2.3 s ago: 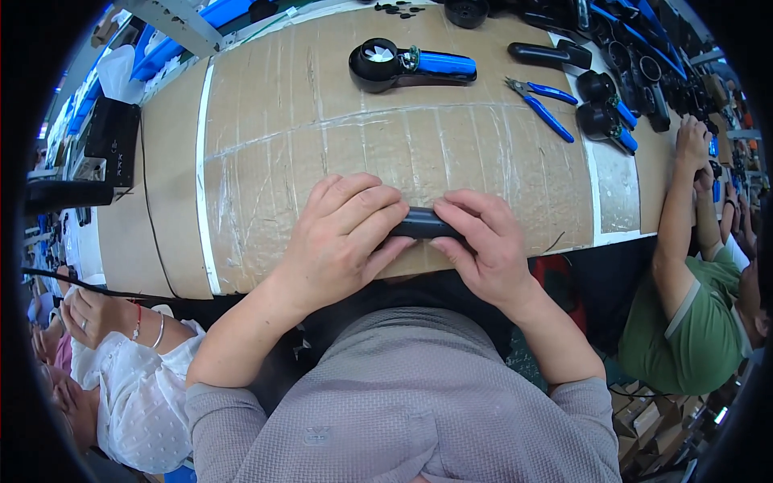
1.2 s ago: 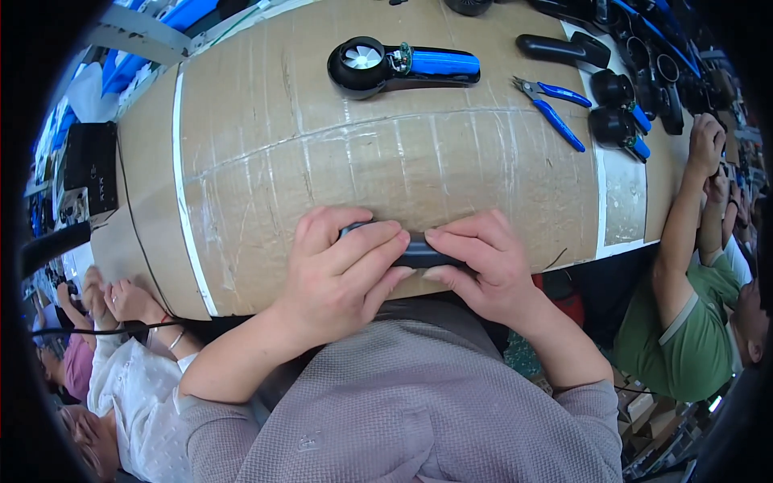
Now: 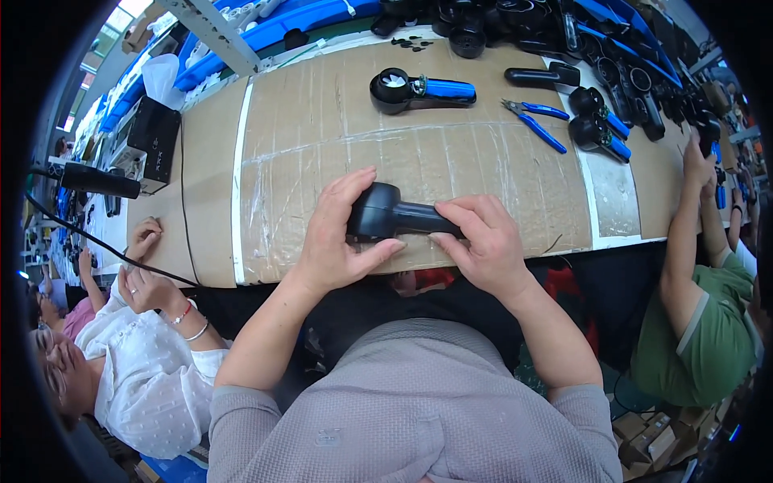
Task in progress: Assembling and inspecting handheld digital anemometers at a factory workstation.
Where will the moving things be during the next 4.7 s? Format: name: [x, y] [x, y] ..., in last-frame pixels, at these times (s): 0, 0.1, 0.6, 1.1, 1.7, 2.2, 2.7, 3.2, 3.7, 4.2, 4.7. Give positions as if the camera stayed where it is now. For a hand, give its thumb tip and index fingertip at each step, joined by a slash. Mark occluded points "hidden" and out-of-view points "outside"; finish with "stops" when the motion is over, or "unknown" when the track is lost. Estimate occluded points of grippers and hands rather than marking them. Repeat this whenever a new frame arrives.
black handheld anemometer: [405, 216] [404, 215] [408, 200] [414, 189] [195, 175] stops
anemometer body with blue battery: [598, 138] [598, 138] [598, 138] [598, 138] [598, 138] [598, 138] [595, 136] [521, 208] [443, 210] [439, 207] [437, 204]
black cover shell with round grille: [467, 37] [467, 37] [467, 37] [467, 37] [467, 37] [467, 37] [467, 37] [467, 37] [474, 44] [504, 57] [535, 146]
left hand: [397, 241]/[380, 177] [396, 242]/[377, 174] [391, 232]/[370, 167] [368, 228]/[359, 191] [410, 261]/[414, 247] [408, 266]/[412, 255] [414, 258]/[418, 253] [412, 241]/[408, 192] [428, 220]/[420, 168] stops
right hand: [442, 234]/[439, 209] [441, 234]/[440, 208] [441, 223]/[445, 194] [442, 230]/[447, 194] [411, 250]/[394, 227] [409, 250]/[397, 231] [609, 159]/[615, 136] [532, 238]/[539, 206] [491, 65]/[487, 43] [519, 65]/[514, 52] [541, 109]/[529, 111]

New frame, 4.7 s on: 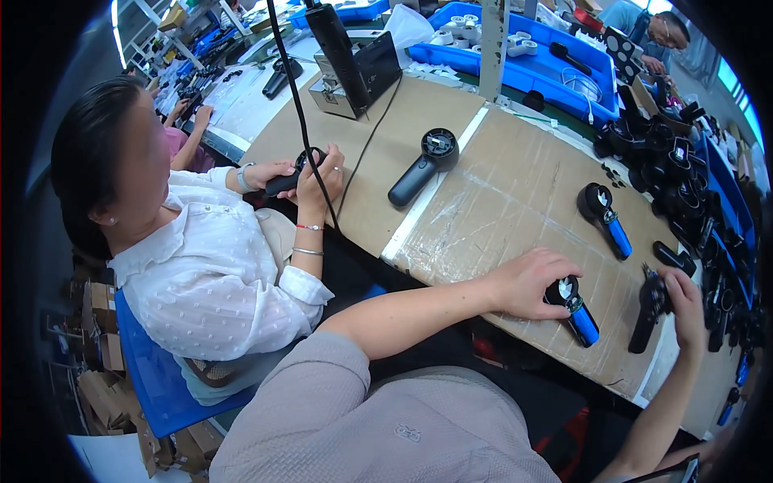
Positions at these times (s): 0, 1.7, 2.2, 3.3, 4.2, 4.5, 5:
anemometer body with blue battery: [572, 308] [555, 303] [573, 311] [569, 316] [569, 316] [569, 316] [568, 325]
black cover shell with round grille: [649, 309] [589, 312] [626, 313] [630, 305] [630, 305] [621, 308] [594, 317]
left hand: [560, 313]/[577, 277] [540, 311]/[562, 269] [544, 318]/[574, 280] [553, 325]/[575, 305] [552, 322]/[566, 305] [553, 319]/[564, 303] [547, 325]/[572, 282]
right hand: [665, 285]/[656, 281] [582, 338]/[599, 317] [613, 330]/[628, 314] [557, 323]/[567, 313] [593, 327]/[608, 312] [611, 330]/[625, 315] [581, 341]/[595, 319]

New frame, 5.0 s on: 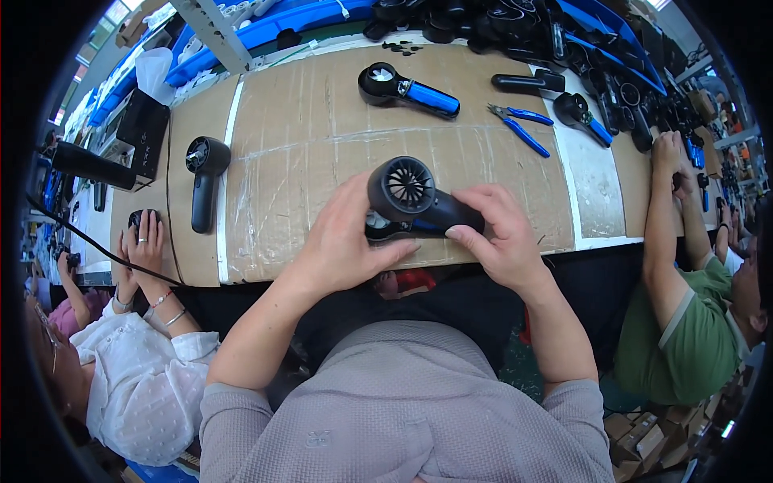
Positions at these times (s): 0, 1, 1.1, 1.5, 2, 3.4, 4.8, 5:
anemometer body with blue battery: [415, 228] [411, 228] [411, 228] [409, 228] [408, 229] [396, 239] stops
black cover shell with round grille: [431, 204] [410, 214] [409, 213] [407, 215] [406, 217] [392, 246] [393, 237] [389, 236]
left hand: [402, 239]/[396, 181] [383, 249]/[371, 182] [382, 249]/[369, 182] [382, 249]/[368, 186] [381, 253]/[367, 190] [399, 274]/[370, 212] [397, 268]/[365, 215] [399, 262]/[366, 212]
right hand: [454, 230]/[455, 198] [443, 236]/[439, 204] [443, 236]/[438, 204] [441, 236]/[436, 205] [440, 237]/[433, 208] [435, 254]/[428, 228] [428, 254]/[425, 227] [418, 249]/[426, 226]

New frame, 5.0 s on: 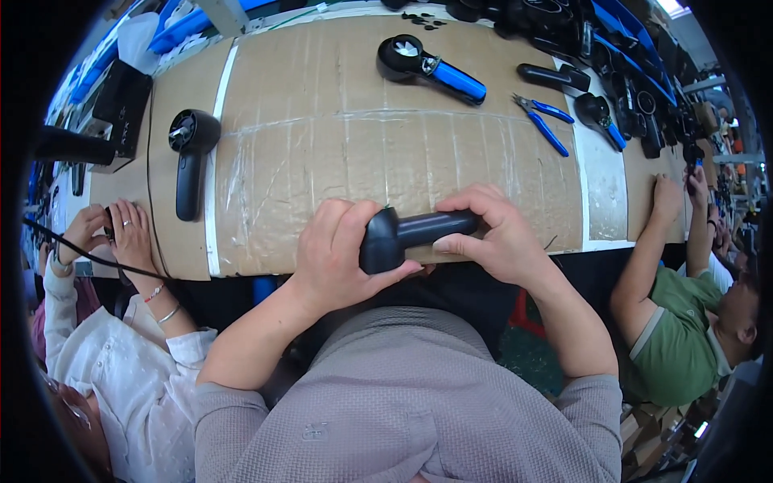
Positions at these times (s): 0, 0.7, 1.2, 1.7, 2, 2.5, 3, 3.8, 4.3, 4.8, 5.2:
anemometer body with blue battery: [412, 226] [410, 214] [420, 212] [420, 215] [430, 214] [433, 209] [443, 257] [451, 239] [406, 203] [413, 210] [411, 211]
black cover shell with round grille: [413, 237] [413, 225] [422, 223] [422, 227] [433, 224] [435, 219] [434, 252] [443, 233] [406, 195] [412, 202] [410, 202]
left hand: [410, 256]/[380, 203] [410, 252]/[375, 204] [414, 246]/[382, 215] [415, 249]/[383, 206] [426, 249]/[397, 210] [428, 238]/[392, 191] [381, 219]/[435, 265] [397, 208]/[428, 242] [408, 219]/[367, 173] [415, 238]/[379, 184] [410, 190]/[370, 192]
right hand: [432, 243]/[440, 219] [478, 146]/[453, 172] [530, 143]/[495, 156] [523, 140]/[483, 155] [534, 141]/[505, 158] [541, 146]/[501, 151] [557, 139]/[492, 153] [555, 130]/[517, 167] [438, 215]/[438, 189] [440, 225]/[441, 197] [435, 222]/[438, 184]

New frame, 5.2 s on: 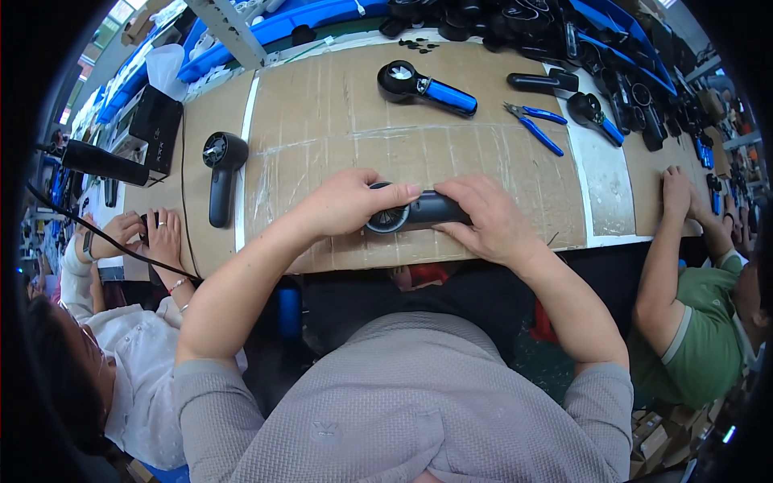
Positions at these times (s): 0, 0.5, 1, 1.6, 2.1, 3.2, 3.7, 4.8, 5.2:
anemometer body with blue battery: [418, 216] [420, 201] [424, 195] [428, 200] [432, 203] [428, 198] [415, 202] [391, 195] [378, 215]
black cover shell with round grille: [417, 208] [421, 191] [424, 187] [429, 193] [433, 197] [428, 193] [415, 194] [397, 188] [391, 206]
left hand: [414, 196]/[382, 201] [409, 210]/[409, 177] [416, 203]/[422, 173] [419, 209]/[424, 185] [423, 209]/[427, 183] [421, 208]/[425, 185] [418, 212]/[396, 170] [423, 213]/[398, 159] [346, 250]/[398, 159]
right hand: [440, 225]/[440, 190] [443, 215]/[442, 187] [441, 207]/[443, 180] [444, 210]/[440, 185] [447, 207]/[444, 190] [443, 210]/[433, 190] [440, 209]/[434, 189] [388, 211]/[398, 190] [402, 217]/[394, 192]

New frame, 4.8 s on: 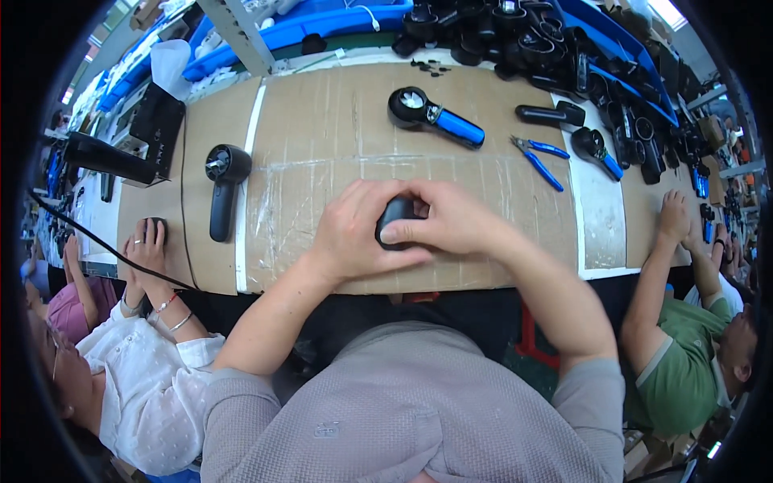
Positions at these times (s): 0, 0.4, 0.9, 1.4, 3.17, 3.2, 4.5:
anemometer body with blue battery: [394, 223] [385, 254] [409, 301] [371, 211] [375, 164] [375, 164] [365, 164]
black cover shell with round grille: [400, 217] [398, 246] [416, 297] [377, 206] [375, 168] [374, 169] [363, 169]
left hand: [424, 245]/[403, 189] [360, 300]/[407, 199] [434, 351]/[444, 265] [291, 150]/[351, 147] [326, 132]/[350, 107] [327, 132]/[350, 107] [312, 136]/[339, 110]
right hand: [390, 239]/[400, 217] [407, 254]/[399, 225] [425, 299]/[423, 274] [386, 234]/[386, 200] [383, 162]/[377, 172] [383, 163]/[377, 172] [373, 164]/[367, 172]

